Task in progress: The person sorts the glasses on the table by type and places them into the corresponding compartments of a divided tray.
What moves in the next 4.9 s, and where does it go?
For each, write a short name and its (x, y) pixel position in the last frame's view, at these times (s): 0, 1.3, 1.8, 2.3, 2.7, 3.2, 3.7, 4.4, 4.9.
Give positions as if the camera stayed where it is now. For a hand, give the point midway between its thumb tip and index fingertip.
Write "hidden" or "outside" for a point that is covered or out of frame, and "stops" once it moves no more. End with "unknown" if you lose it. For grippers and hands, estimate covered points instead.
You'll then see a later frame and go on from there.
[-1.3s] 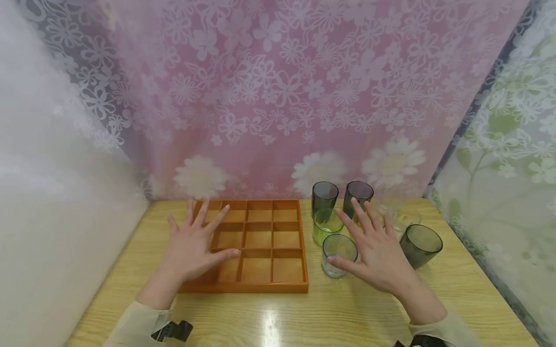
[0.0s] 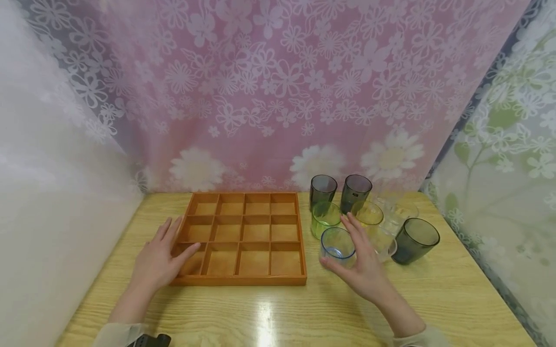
blue translucent glass: (336, 248) (336, 248) (334, 248) (334, 248) (333, 249) (334, 246) (327, 241) (312, 230) (301, 220)
left hand: (196, 229) (184, 238) (184, 243) stops
right hand: (337, 236) (340, 244) (337, 246) (332, 247) (331, 248) (331, 246) (324, 242) (309, 231) (300, 220)

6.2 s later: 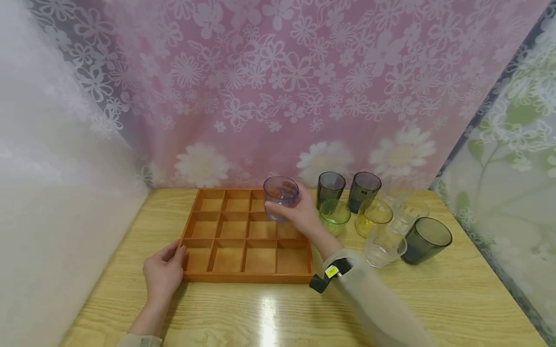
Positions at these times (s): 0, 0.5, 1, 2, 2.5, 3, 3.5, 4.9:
blue translucent glass: (281, 199) (265, 192) (252, 188) (238, 191) (236, 195) stops
right hand: (281, 191) (267, 185) (252, 182) (239, 186) (236, 192) (240, 191) (250, 192) (330, 206)

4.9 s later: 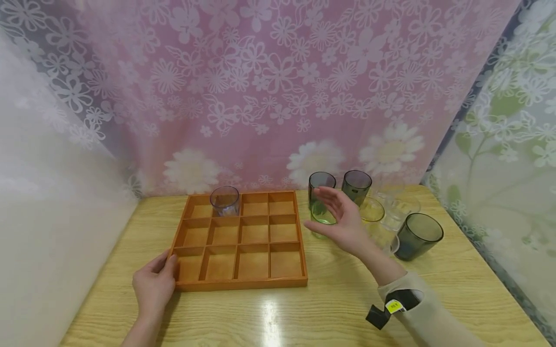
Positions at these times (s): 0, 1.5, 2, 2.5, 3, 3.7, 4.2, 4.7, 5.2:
clear glass: (382, 240) (382, 240) (377, 244) (375, 246) (375, 247) (375, 246) (367, 247) (353, 242) (339, 239)
right hand: (319, 207) (379, 230) (380, 232) (377, 240) (372, 241) (371, 239) (363, 240) (348, 236) (333, 234)

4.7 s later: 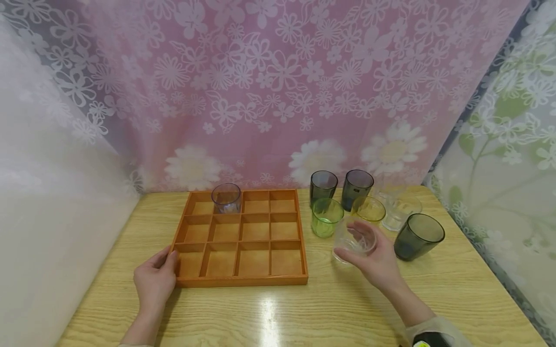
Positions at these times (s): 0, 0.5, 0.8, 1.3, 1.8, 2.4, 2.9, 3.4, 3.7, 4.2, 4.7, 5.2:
clear glass: (354, 241) (340, 238) (329, 237) (312, 235) (297, 232) (279, 226) (261, 218) (250, 214) (241, 212) (233, 211) (225, 216) (224, 218)
right hand: (350, 235) (335, 233) (324, 235) (307, 232) (292, 228) (274, 223) (258, 215) (247, 211) (240, 209) (232, 207) (223, 212) (222, 215)

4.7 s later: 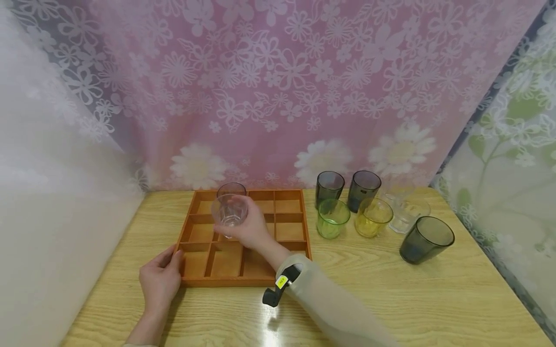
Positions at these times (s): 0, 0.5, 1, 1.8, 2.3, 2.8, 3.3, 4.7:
right hand: (228, 212) (228, 215) (230, 219) (240, 219) (259, 218) (288, 218) (316, 216) (418, 208)

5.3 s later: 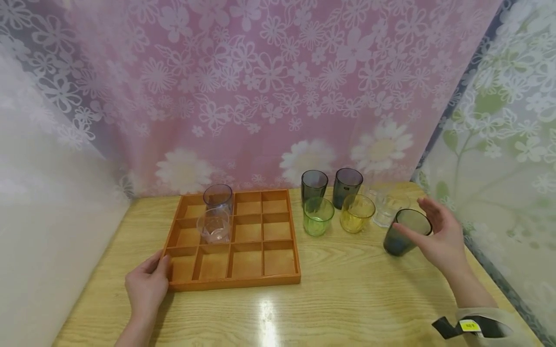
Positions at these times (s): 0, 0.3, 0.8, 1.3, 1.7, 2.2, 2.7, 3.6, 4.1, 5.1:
tall dark gray glass: (407, 232) (407, 231) (407, 232) (406, 232) (405, 228) (385, 221) (351, 214) (278, 219) (249, 228) (207, 247)
right hand: (414, 211) (411, 216) (406, 226) (402, 227) (399, 224) (379, 218) (345, 213) (272, 221) (244, 228) (203, 248)

